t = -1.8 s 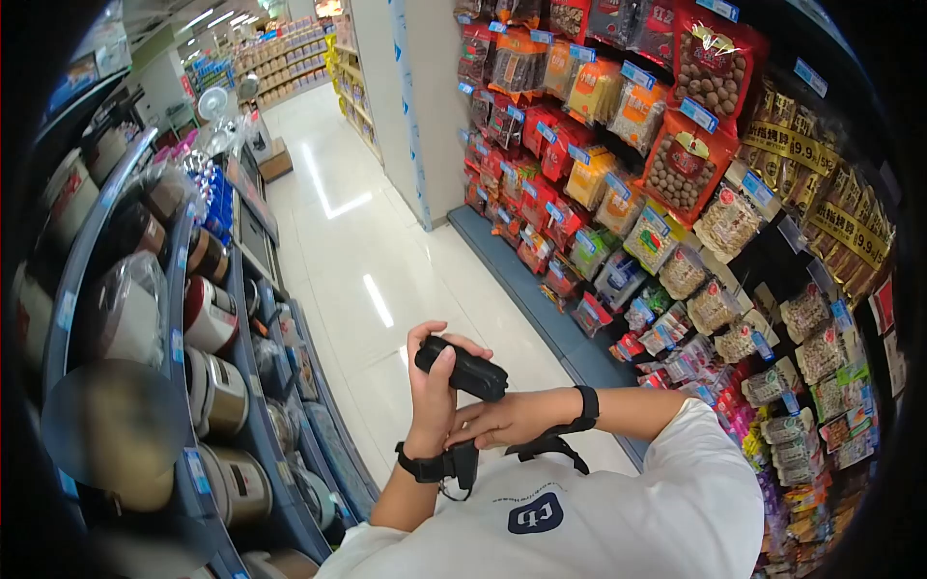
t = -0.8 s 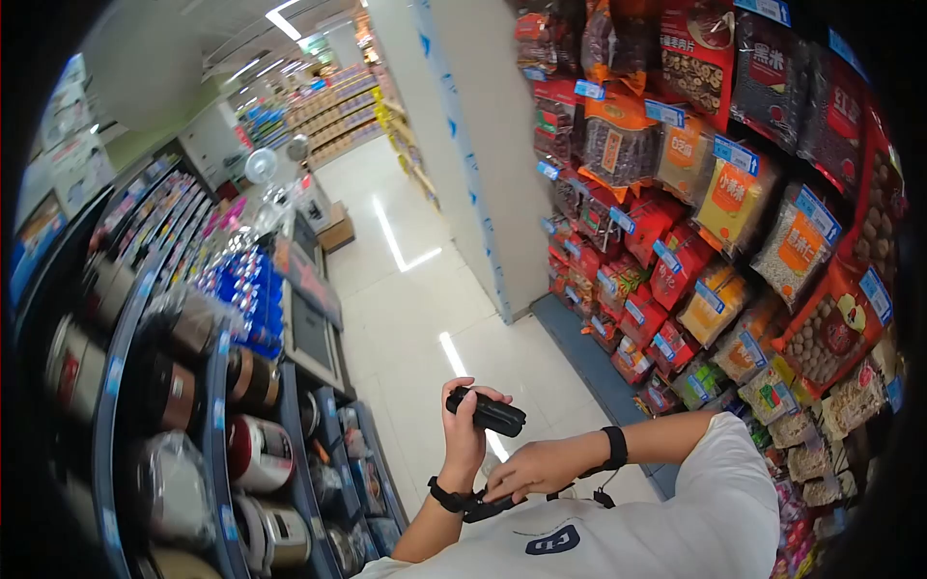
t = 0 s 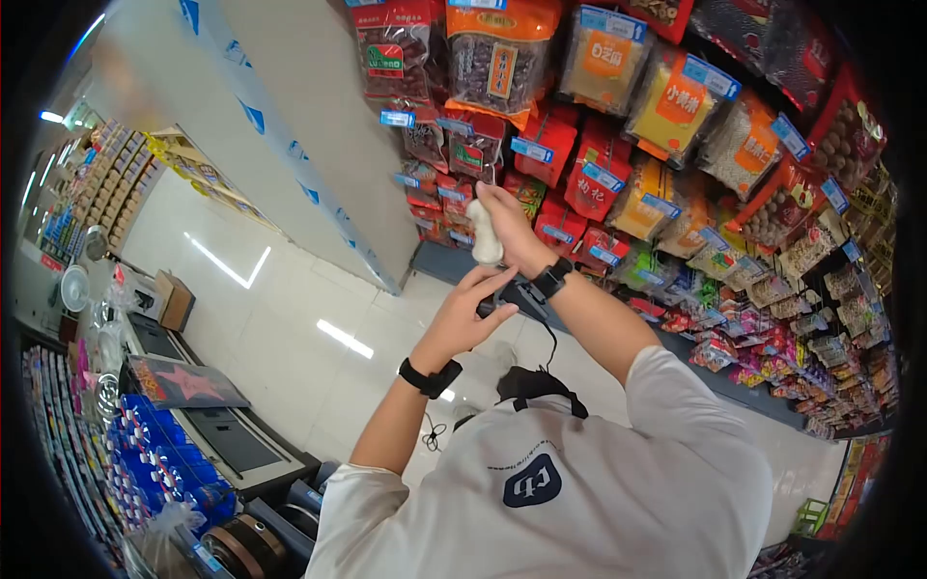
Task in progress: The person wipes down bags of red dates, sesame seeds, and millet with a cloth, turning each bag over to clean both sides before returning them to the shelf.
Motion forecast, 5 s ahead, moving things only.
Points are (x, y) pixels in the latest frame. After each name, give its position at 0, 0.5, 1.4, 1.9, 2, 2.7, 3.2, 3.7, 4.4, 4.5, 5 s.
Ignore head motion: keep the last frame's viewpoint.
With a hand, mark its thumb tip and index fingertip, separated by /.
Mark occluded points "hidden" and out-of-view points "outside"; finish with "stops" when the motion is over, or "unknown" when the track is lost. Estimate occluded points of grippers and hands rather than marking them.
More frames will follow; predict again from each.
black zippered case: (487, 304) (410, 229) (373, 225) (380, 263) (387, 252) (441, 264) (435, 253) (429, 211) (420, 170) (426, 165) (432, 168)
white cloth: (484, 234) (393, 177) (385, 173) (403, 211) (423, 209) (495, 197) (497, 189) (452, 202) (444, 196) (456, 187) (460, 182)
left hand: (512, 306)/(516, 272) (431, 235)/(433, 205) (377, 241)/(396, 217) (372, 285)/(402, 276) (380, 269)/(406, 254) (454, 274)/(466, 253) (449, 262)/(461, 241) (437, 177)/(458, 175) (411, 146)/(417, 143) (416, 148)/(422, 142) (432, 185)/(445, 159)
right hand: (480, 182)/(473, 194) (383, 130)/(374, 146) (395, 132)/(388, 139) (418, 170)/(417, 172) (440, 169)/(438, 172) (524, 168)/(530, 172) (515, 157)/(518, 157) (443, 195)/(451, 169) (417, 200)/(436, 178) (429, 183)/(449, 165) (440, 177)/(451, 158)

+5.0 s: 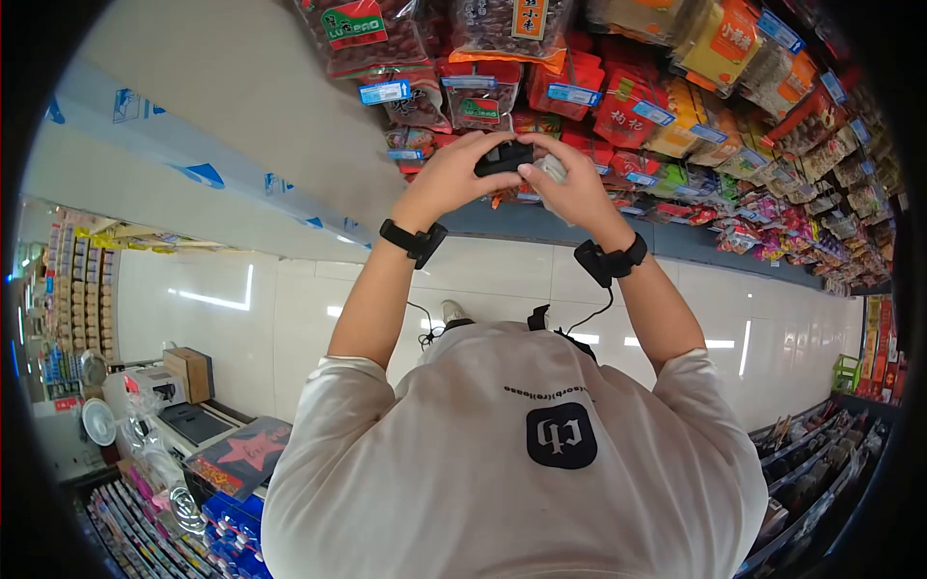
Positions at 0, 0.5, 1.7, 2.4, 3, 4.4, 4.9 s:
black zippered case: (504, 159) (492, 73) (426, 245) (417, 387) hidden hidden hidden
white cloth: (550, 172) (475, 227) (571, 260) (577, 276) (556, 276) (621, 315) (624, 304)
left hand: (516, 184)/(515, 142) (515, 89)/(492, 51) (432, 253)/(424, 237) (429, 373)/(436, 370) (439, 371)/(444, 365) (471, 368)/(468, 365) unknown
right hand: (523, 172)/(525, 141) (450, 242)/(445, 214) (547, 232)/(548, 231) (549, 255)/(550, 256) (527, 261)/(530, 260) (607, 294)/(607, 294) unknown

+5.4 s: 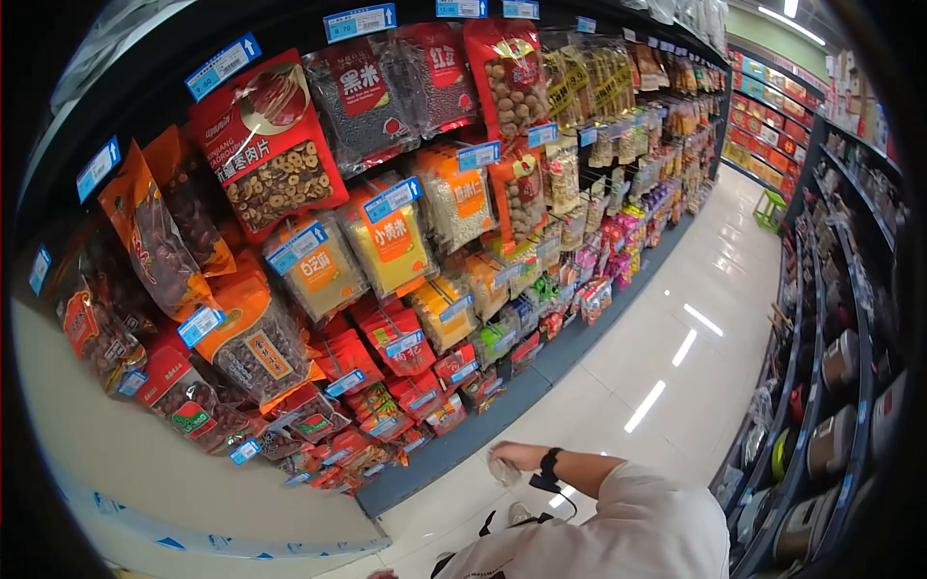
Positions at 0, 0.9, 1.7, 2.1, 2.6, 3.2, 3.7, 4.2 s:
white cloth: (503, 468) (318, 499) (270, 500) (281, 448) (234, 424) (220, 442) (263, 467) (257, 517)
red bag of dates with green logo: (191, 401) (191, 401) (191, 401) (191, 401) (191, 401) (185, 413) (224, 462) (263, 490)
left hand: (387, 576)/(392, 571) (299, 500)/(317, 487) (242, 516)/(253, 491) (212, 494)/(204, 483) (182, 438)/(180, 438) (188, 450)/(193, 453) (242, 490)/(230, 479) (284, 523)/(272, 508)
right hand: (491, 460)/(488, 464) (312, 510)/(321, 492) (270, 500)/(271, 485) (278, 435)/(281, 427) (227, 413)/(228, 401) (215, 431)/(215, 420) (255, 456)/(257, 451) (278, 523)/(257, 522)

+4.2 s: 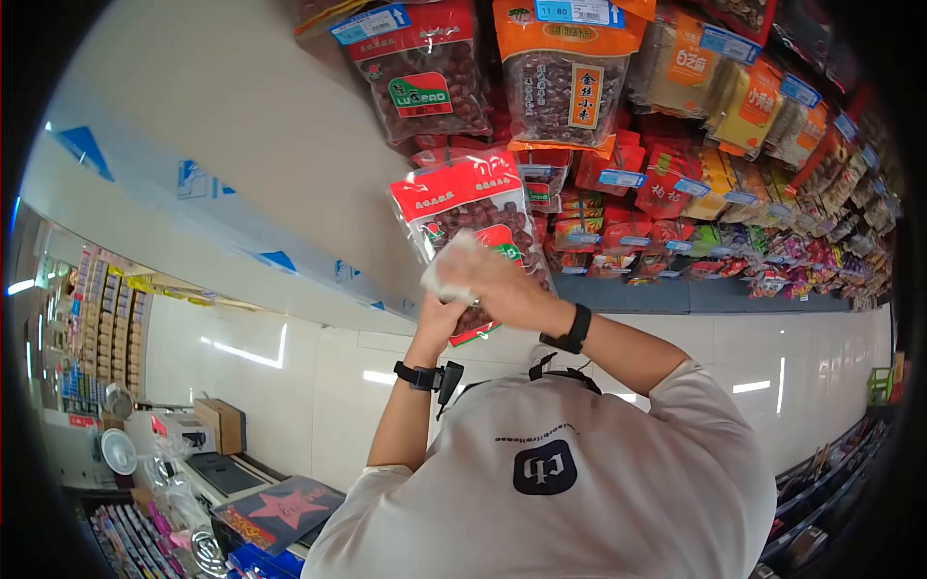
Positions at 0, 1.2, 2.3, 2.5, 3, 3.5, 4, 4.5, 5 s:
white cloth: (452, 268) (471, 330) (537, 281) (532, 270) (529, 277) (524, 286) (519, 296) (499, 306) (538, 278)
red bag of dates with green logo: (471, 236) (461, 316) (471, 271) (476, 259) (545, 256) (527, 283) (527, 291) (519, 311) (509, 306)
left hand: (472, 289)/(458, 261) (466, 360)/(459, 348) (473, 290)/(480, 285) (502, 297)/(487, 284) (557, 351)/(537, 282) (480, 324)/(484, 291) (505, 344)/(493, 309) (508, 366)/(504, 333) (500, 362)/(495, 333)
right hand: (475, 287)/(448, 275) (496, 353)/(462, 342) (543, 312)/(522, 294) (538, 291)/(529, 261) (561, 269)/(557, 251) (562, 296)/(550, 280) (538, 305)/(520, 277) (516, 331)/(488, 300) (544, 306)/(516, 285)

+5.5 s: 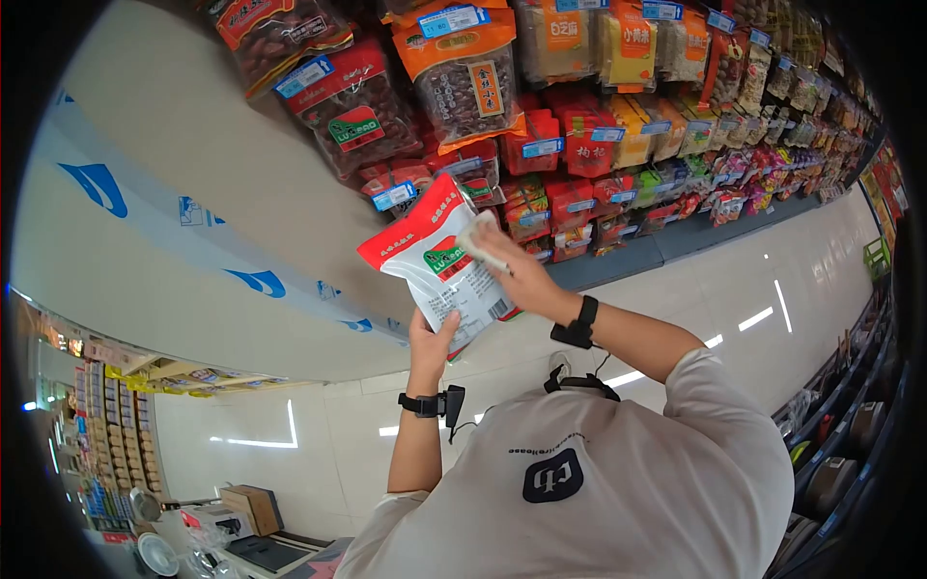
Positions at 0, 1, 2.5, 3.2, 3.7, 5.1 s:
white cloth: (479, 240) (498, 287) (491, 261) (521, 232) (520, 230) (476, 225)
red bag of dates with green logo: (442, 266) (428, 270) (469, 296) (477, 258) (455, 258) (463, 273)
left hand: (455, 312)/(441, 294) (425, 297)/(419, 284) (468, 311)/(465, 289) (461, 307)/(435, 302) (432, 282)/(420, 268) (462, 288)/(438, 269)
right hand: (500, 265)/(477, 235) (527, 300)/(489, 297) (492, 284)/(471, 272) (507, 241)/(509, 231) (500, 238)/(496, 228) (490, 246)/(464, 231)

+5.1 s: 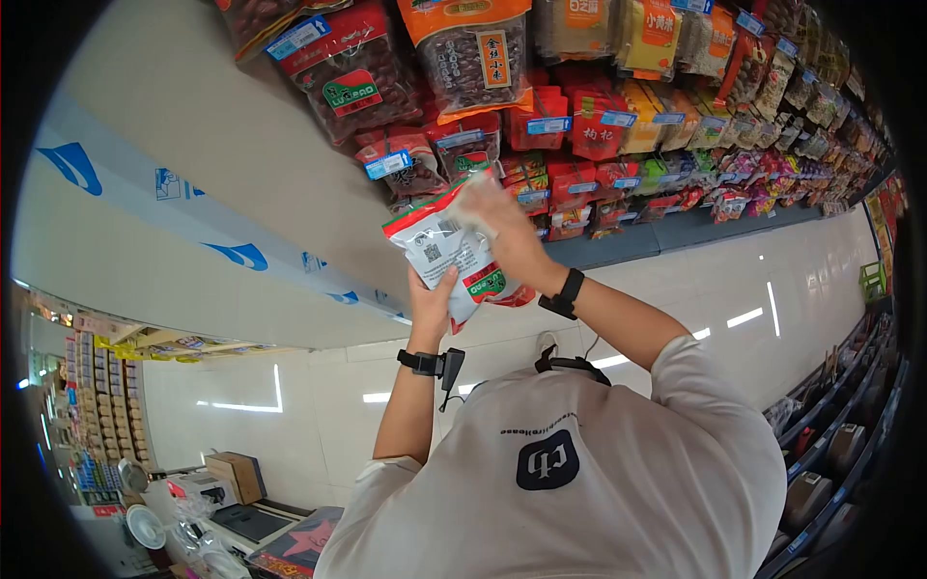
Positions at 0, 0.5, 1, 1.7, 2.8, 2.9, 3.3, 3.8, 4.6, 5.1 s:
white cloth: (472, 203) (481, 258) (527, 252) (548, 201) (446, 102) (440, 95) (432, 79) (424, 55) (392, 36) (384, 19)
red bag of dates with green logo: (455, 252) (436, 237) (489, 243) (489, 220) (377, 135) (374, 127) (369, 110) (359, 107) (372, 85) (351, 86)
left hand: (453, 268)/(429, 246) (435, 259)/(410, 241) (469, 269)/(460, 242) (433, 238)/(437, 225) (343, 156)/(341, 155) (337, 144)/(336, 144) (312, 111)/(308, 117) (305, 101)/(302, 102) (297, 48)/(261, 52) (274, 41)/(270, 40)
right hand: (486, 226)/(459, 209) (509, 277)/(471, 266) (530, 198)/(504, 209) (533, 218)/(521, 189) (430, 99)/(438, 90) (424, 82)/(431, 75) (415, 68)/(417, 62) (396, 51)/(400, 51) (368, 35)/(365, 37) (358, 17)/(353, 22)

